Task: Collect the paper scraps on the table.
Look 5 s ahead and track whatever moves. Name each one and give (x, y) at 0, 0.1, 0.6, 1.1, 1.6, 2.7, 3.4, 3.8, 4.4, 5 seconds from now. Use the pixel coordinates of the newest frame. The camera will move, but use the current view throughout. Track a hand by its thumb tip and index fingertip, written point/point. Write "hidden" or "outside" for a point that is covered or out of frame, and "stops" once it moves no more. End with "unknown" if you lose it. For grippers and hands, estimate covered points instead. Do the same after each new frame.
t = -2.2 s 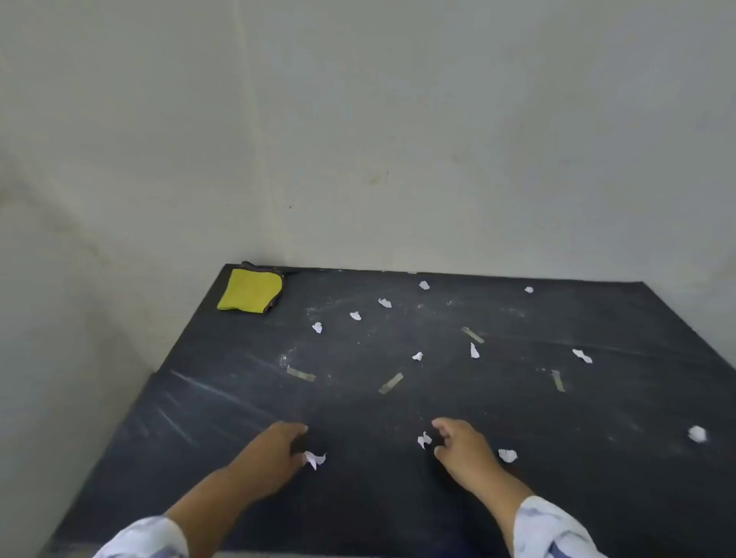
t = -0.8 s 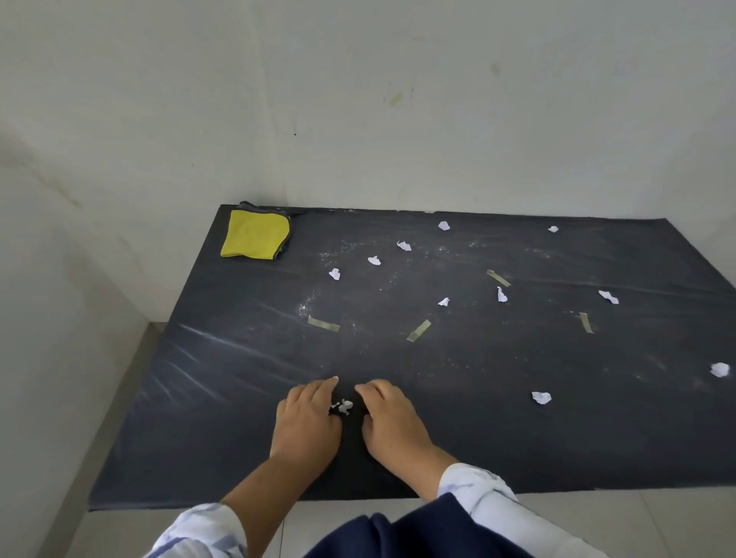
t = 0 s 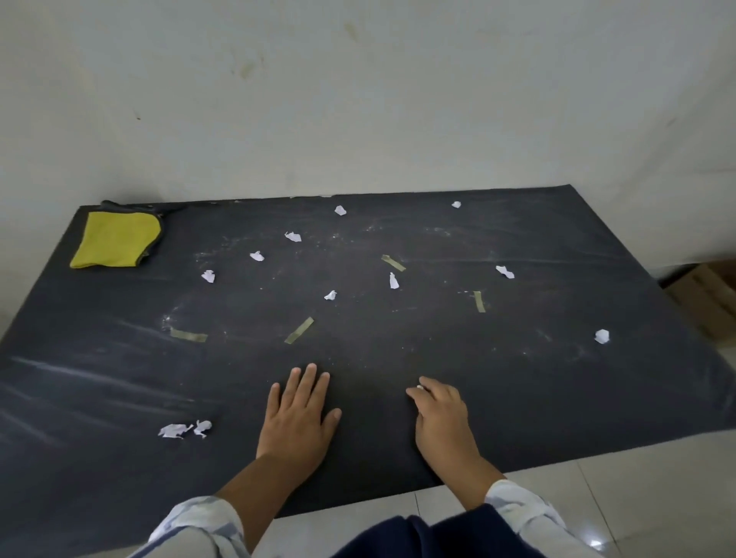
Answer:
crumpled white paper scrap: (421, 388) (413, 382) (375, 358) hidden hidden hidden hidden hidden hidden hidden
left hand: (337, 403)/(323, 363) (338, 402)/(324, 363) (330, 320)/(320, 297) (331, 297)/(335, 291) (257, 344)/(263, 340) (231, 341)/(230, 315) (254, 308)/(245, 286) (215, 284)/(211, 262) (215, 284)/(225, 275) (179, 370)/(193, 362)
right hand: (422, 405)/(409, 385) (422, 413)/(406, 396) (377, 358)/(368, 353) (392, 284)/(385, 285) (321, 336)/(310, 337) (262, 374)/(255, 359) (255, 267)/(246, 246) (278, 281)/(259, 274) (306, 250)/(293, 246) (216, 372)/(209, 375)

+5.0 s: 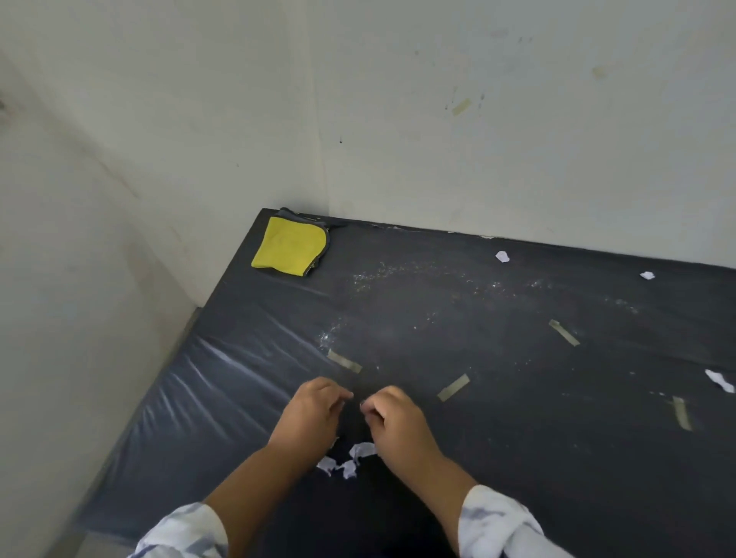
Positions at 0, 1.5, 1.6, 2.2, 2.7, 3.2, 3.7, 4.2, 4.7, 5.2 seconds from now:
crumpled white paper scrap: (720, 381) (720, 381) (720, 381) (720, 381) (720, 381) (724, 398) (575, 424) (364, 435) hidden hidden
crumpled white paper scrap: outside outside outside outside outside outside (609, 441) (395, 440) hidden hidden
left hand: (338, 399)/(350, 394) (531, 500)/(515, 454) (586, 508)/(565, 443) outside/(721, 450) outside (717, 393)/(722, 391) (582, 420)/(578, 410) (363, 435)/(360, 423) (343, 441)/(342, 419) (460, 447)/(453, 405)
right hand: (371, 413)/(364, 414) (563, 498)/(561, 474) (598, 506)/(590, 486) outside outside outside (617, 445)/(605, 442) (406, 437)/(390, 425) (362, 452)/(355, 418) (474, 446)/(472, 414)

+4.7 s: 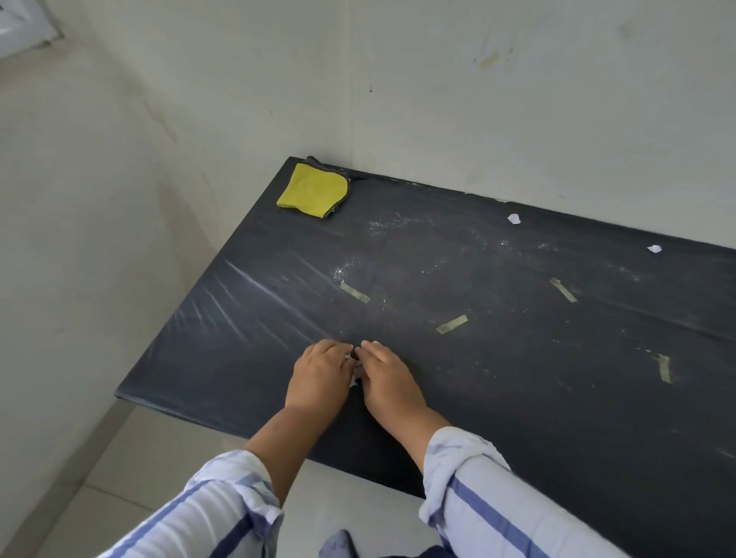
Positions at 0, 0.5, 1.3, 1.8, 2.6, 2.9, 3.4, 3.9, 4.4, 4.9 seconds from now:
crumpled white paper scrap: (514, 219) (514, 219) (514, 219) (514, 219) (490, 258) (478, 276) (354, 341) hidden hidden hidden
crumpled white paper scrap: (654, 249) (654, 249) (654, 249) (635, 247) (547, 281) (506, 296) hidden hidden hidden hidden
left hand: (347, 352)/(348, 338) (451, 369)/(450, 335) (593, 286)/(576, 261) (598, 283)/(573, 261) (507, 242)/(512, 241) (476, 273)/(477, 272) (348, 341)/(355, 336) (341, 357)/(340, 331) (325, 308)/(317, 287) (337, 296)/(329, 274)
right hand: (363, 364)/(360, 337) (464, 371)/(466, 347) (603, 300)/(605, 285) (647, 259)/(638, 244) (589, 288)/(573, 280) (510, 300)/(501, 293) (382, 348)/(372, 344) (363, 366)/(362, 333) (369, 316)/(363, 307) (348, 284)/(337, 274)

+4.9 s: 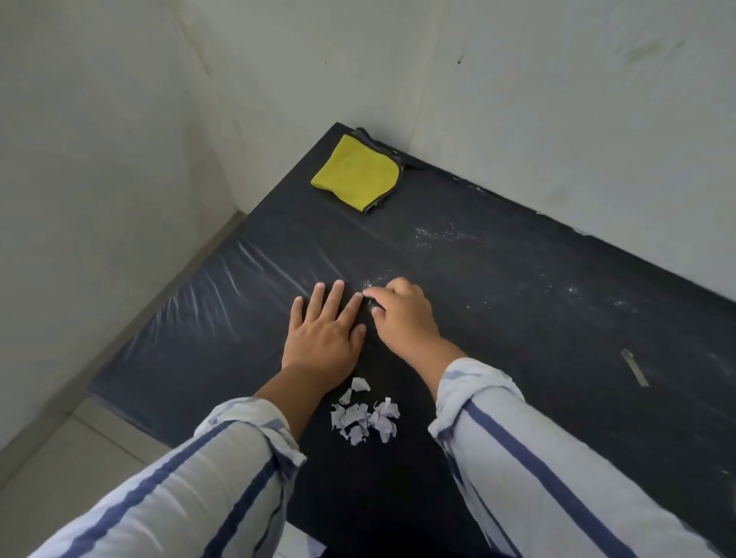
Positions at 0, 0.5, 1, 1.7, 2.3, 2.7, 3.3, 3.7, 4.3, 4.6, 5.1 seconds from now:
strip of beige tape: (371, 301) (385, 318) (405, 381) (406, 408) (389, 411) (390, 407) (394, 404) stops
left hand: (362, 320)/(357, 287) (364, 320)/(358, 286) (353, 324)/(355, 293) (367, 400)/(362, 351) (374, 411)/(365, 357) (376, 412)/(365, 356) (399, 393)/(370, 329) (399, 393)/(375, 330) (468, 397)/(474, 374) (479, 393)/(474, 364) (479, 383)/(468, 369)
right hand: (377, 305)/(367, 288) (391, 310)/(384, 313) (414, 360)/(408, 361) (413, 392)/(409, 387) (387, 409)/(384, 395) (385, 407)/(389, 380) (387, 414)/(392, 380) (420, 409)/(424, 365) (494, 422)/(487, 392) (525, 420)/(528, 394) (529, 423)/(525, 399)

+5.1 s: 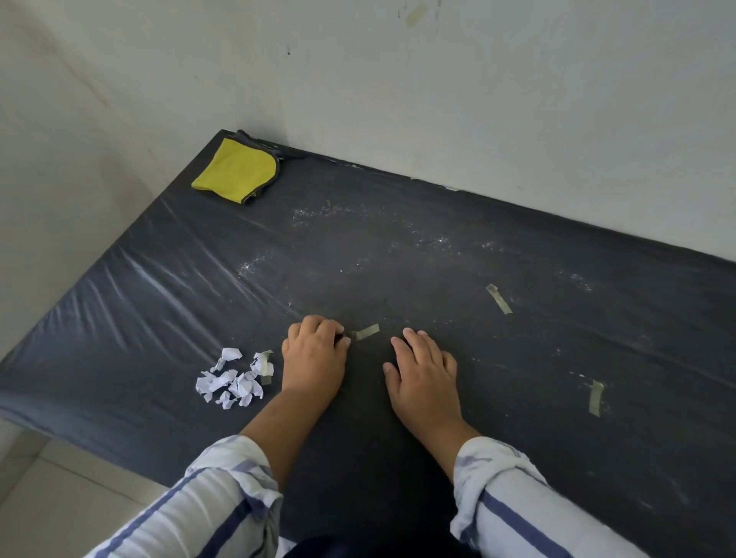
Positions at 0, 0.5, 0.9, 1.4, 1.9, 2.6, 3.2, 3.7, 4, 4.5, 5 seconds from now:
strip of beige tape: (365, 333) (367, 333) (366, 336) (318, 370) (273, 368) (278, 365) stops
left hand: (345, 335)/(338, 325) (352, 331)/(352, 334) (352, 337)/(352, 343) (296, 370)/(298, 377) (248, 361)/(247, 379) (267, 370)/(268, 346) (449, 351)/(444, 315) (493, 296)/(480, 270) (497, 290)/(488, 279) (493, 288)/(494, 283) (503, 294)/(506, 292)
right hand: (389, 361)/(396, 344) (383, 362)/(394, 341) (378, 361)/(389, 330) (379, 364)/(392, 333) (377, 363)/(392, 335) (376, 364)/(388, 330) (464, 363)/(470, 340) (514, 332)/(519, 320) stops

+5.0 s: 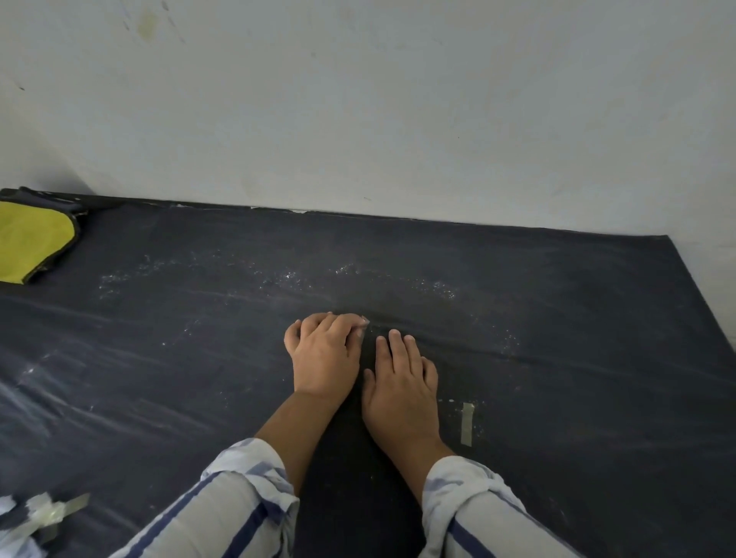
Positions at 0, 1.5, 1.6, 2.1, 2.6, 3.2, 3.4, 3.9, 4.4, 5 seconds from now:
strip of beige tape: (362, 323) (180, 447) (123, 470) (29, 525) (45, 519) stops
left hand: (356, 327)/(362, 323) (166, 430)/(172, 426) (112, 463)/(118, 458) outside/(7, 525) outside/(16, 509) (40, 547)/(63, 490) (163, 545)/(174, 481) (364, 490)/(360, 433) (447, 441)/(436, 390) (452, 440)/(441, 389)
right hand: (370, 371)/(384, 347) (197, 446)/(204, 421) (97, 485)/(120, 476) (21, 522)/(37, 544) (38, 509)/(67, 512) (126, 519)/(139, 479) (195, 521)/(214, 479) (381, 509)/(390, 480) (477, 435)/(476, 408) (477, 419)/(466, 401)

